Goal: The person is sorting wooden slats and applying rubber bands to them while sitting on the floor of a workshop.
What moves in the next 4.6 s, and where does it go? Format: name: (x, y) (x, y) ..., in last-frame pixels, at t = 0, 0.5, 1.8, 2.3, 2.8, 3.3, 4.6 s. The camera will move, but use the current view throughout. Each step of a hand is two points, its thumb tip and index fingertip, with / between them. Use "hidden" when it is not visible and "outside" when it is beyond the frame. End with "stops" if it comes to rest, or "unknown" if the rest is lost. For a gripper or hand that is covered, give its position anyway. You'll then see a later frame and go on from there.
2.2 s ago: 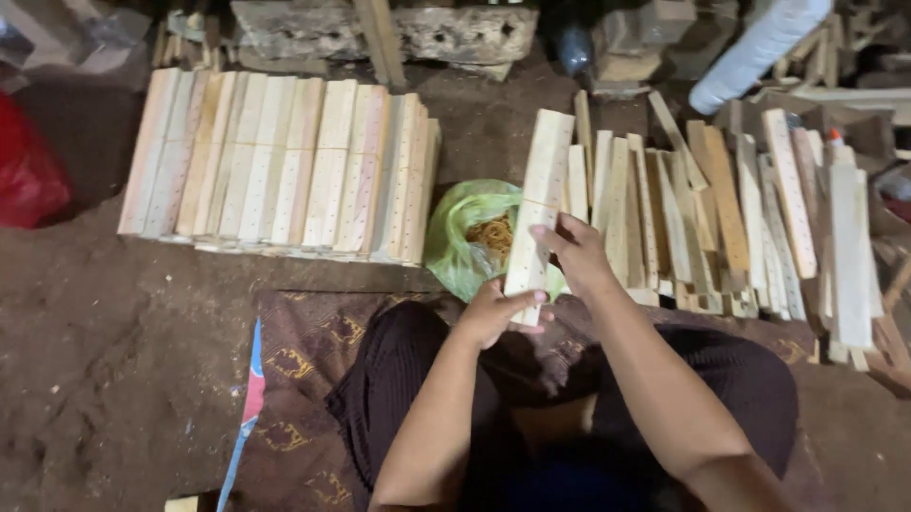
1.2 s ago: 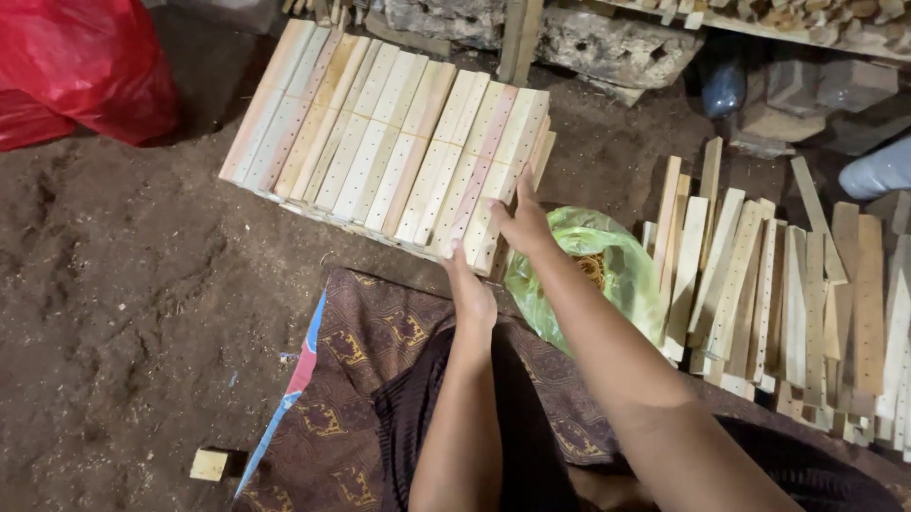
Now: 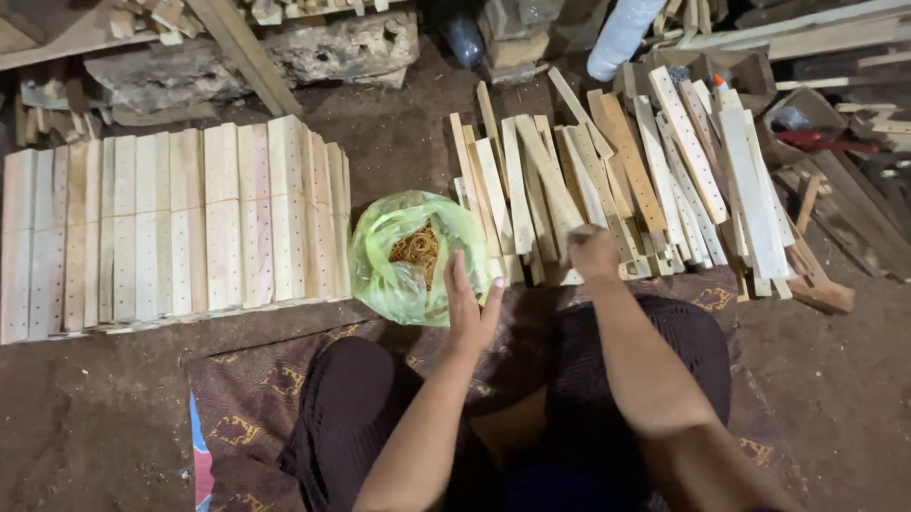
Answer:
bundle of drilled wooden slats: hidden hidden (481, 226) (473, 251) (471, 245) (449, 231) (437, 250)
left hand: (499, 275)/(457, 245) (504, 280)/(491, 263) (482, 255)/(474, 254) (481, 261)/(479, 270) (468, 257)/(474, 262) (456, 250)/(472, 259) (439, 250)/(456, 258)
right hand: (566, 240)/(580, 242) (551, 261)/(571, 251) (519, 307)/(518, 304) (548, 280)/(570, 270) (519, 280)/(523, 274) (484, 320)/(493, 302) (488, 303)/(494, 302)

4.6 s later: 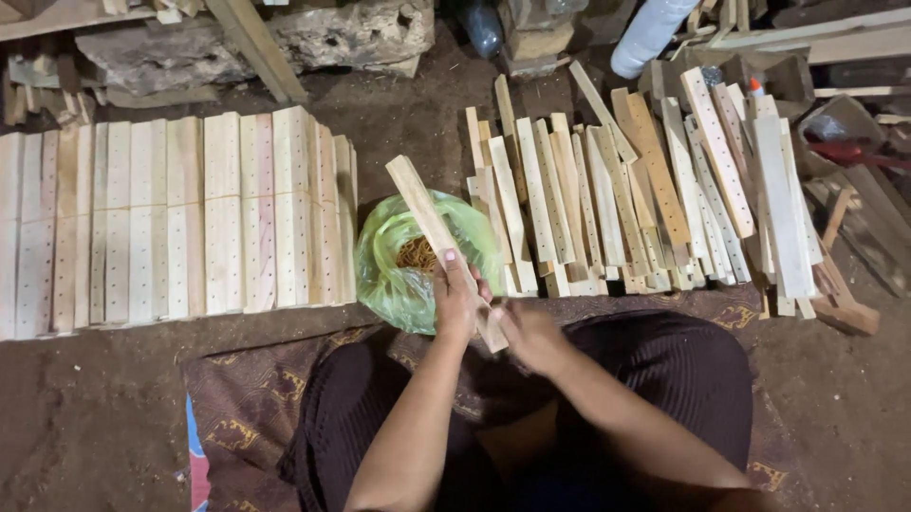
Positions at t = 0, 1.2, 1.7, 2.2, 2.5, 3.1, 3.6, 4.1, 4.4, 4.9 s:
bundle of drilled wooden slats: (446, 253) (454, 256) (448, 259) (464, 254) (462, 251) (461, 305) (498, 313) (491, 297) (487, 312) (455, 297)
left hand: (447, 254)/(465, 262) (469, 262)/(457, 267) (465, 262)/(453, 265) (474, 257)/(469, 263) (473, 261)/(462, 265) (467, 289)/(461, 286) (484, 297)/(512, 294) (451, 287)/(479, 276) (499, 297)/(490, 290) (463, 283)/(451, 275)
right hand: (497, 311)/(504, 308) (506, 309)/(506, 311) (523, 313)/(523, 297) (503, 320)/(505, 298) (503, 321)/(505, 297) (500, 379)/(493, 372) (555, 361)/(514, 408) (510, 375)/(519, 373) (508, 388)/(518, 381) (581, 328)/(528, 336)

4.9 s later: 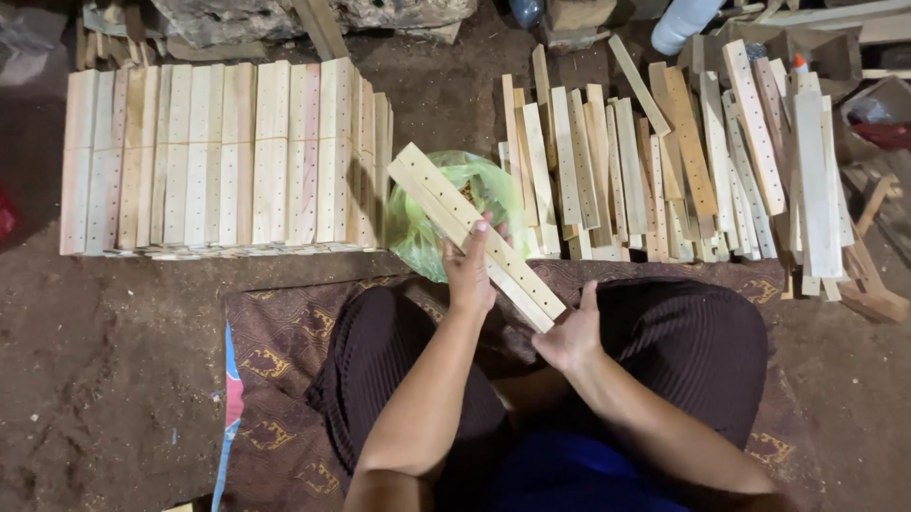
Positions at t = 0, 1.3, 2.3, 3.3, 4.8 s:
bundle of drilled wooden slats: (477, 238) (423, 216) (391, 209) (452, 232) (500, 292)
rubber band: hidden hidden hidden (470, 229) (534, 189)
left hand: (486, 221)/(474, 217) (438, 204)/(440, 201) (397, 190)/(398, 189) (469, 224)/(460, 221) (522, 299)/(519, 292)
right hand: (594, 273)/(543, 282) (467, 291)/(470, 277) (469, 217)/(468, 214) (478, 221)/(474, 222) (529, 201)/(530, 180)

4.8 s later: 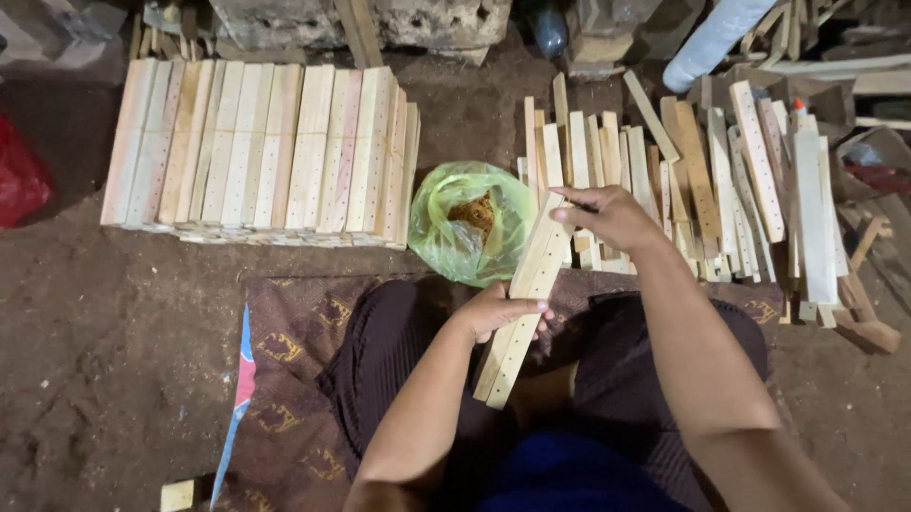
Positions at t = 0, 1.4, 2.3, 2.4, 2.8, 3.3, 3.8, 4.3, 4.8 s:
bundle of drilled wooden slats: (524, 299) (452, 252) (523, 273) (548, 285) (559, 306) (514, 270) (552, 270) (552, 289) (622, 208)
rubber band: (564, 203) hidden hidden hidden (601, 237) (587, 207) (573, 177) (584, 226) (664, 148)
left hand: (544, 307)/(540, 302) (466, 235)/(456, 232) (538, 280)/(532, 276) (552, 301)/(548, 298) (563, 324)/(560, 321) (531, 266)/(524, 268) (564, 291)/(552, 290) (562, 307)/(555, 305) (556, 290)/(549, 288)
right hand: (558, 214)/(559, 196) (533, 310)/(529, 314) (560, 266)/(571, 253) (570, 239)/(585, 222) (594, 231)/(583, 233) (570, 283)/(580, 309) (589, 204)/(604, 184) (570, 191)/(573, 185) (687, 125)/(658, 125)

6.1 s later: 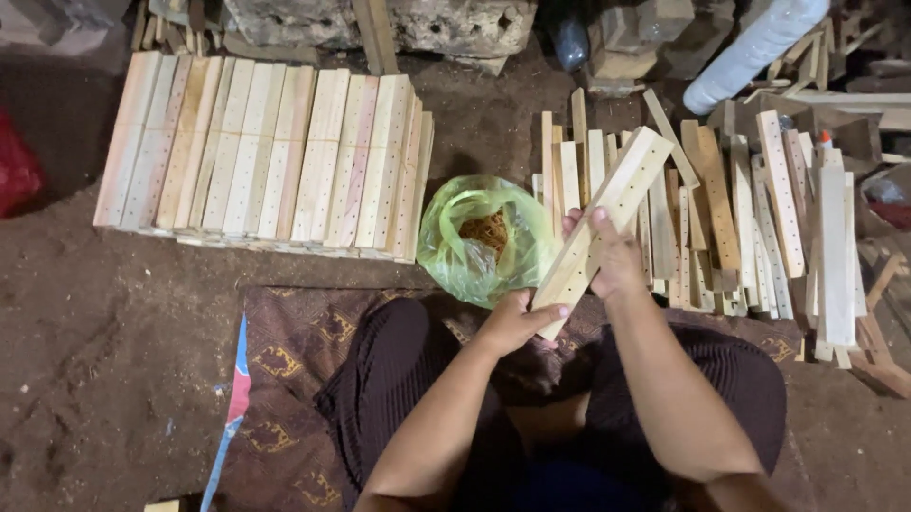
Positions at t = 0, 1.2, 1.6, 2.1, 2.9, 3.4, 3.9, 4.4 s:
bundle of drilled wooden slats: (599, 232) (365, 156) (361, 156) (352, 161) (366, 155) (364, 163) stops
left hand: (563, 310)/(554, 306) (351, 250)/(346, 256) (344, 243)/(340, 252) (356, 241)/(345, 253) (359, 244)/(344, 249) (358, 248)/(337, 252) (483, 288)/(478, 278) (475, 291)/(453, 268)
right hand: (606, 209)/(596, 208) (368, 137)/(384, 144) (369, 138)/(389, 131) (356, 152)/(354, 117) (365, 164)/(379, 128) (421, 204)/(425, 174) (499, 294)/(491, 284) (605, 278)/(619, 267)

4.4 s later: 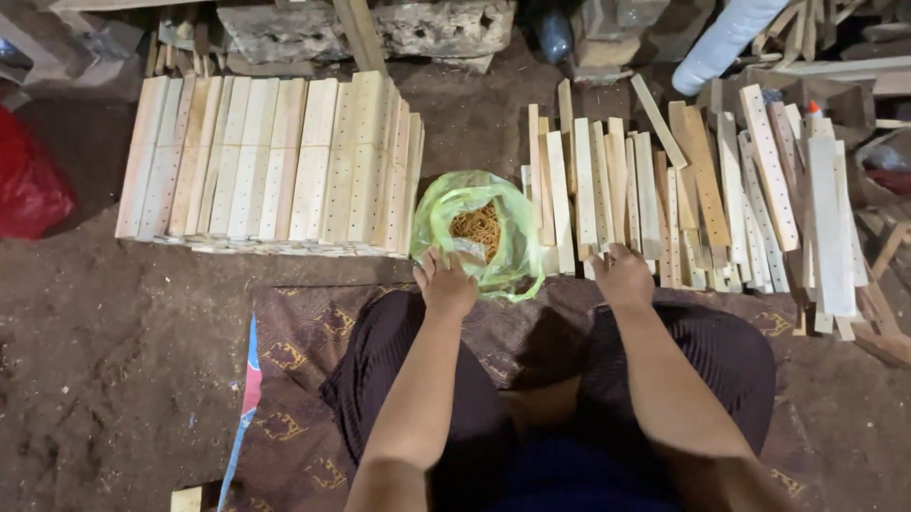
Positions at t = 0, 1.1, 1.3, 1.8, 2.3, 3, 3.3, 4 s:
white drilled wooden slat: hidden (547, 240) (516, 250) (525, 255) (534, 249) (578, 224) stops
tan wooden slat: hidden hidden hidden hidden (578, 213) (540, 222) (528, 234) (521, 267)
left hand: (470, 276)/(450, 256) (552, 261)/(539, 254) (524, 276)/(522, 270) (535, 274)/(534, 276) (535, 269)/(535, 271) (549, 257)/(540, 247) (530, 266)/(527, 263) (526, 289)/(524, 287)
right hand: (599, 259)/(613, 248) (551, 326)/(550, 329) (571, 295)/(574, 299) (615, 264)/(629, 264) (583, 274)/(584, 284) (578, 284)/(580, 288) (623, 248)/(627, 248) (628, 235)/(632, 236)

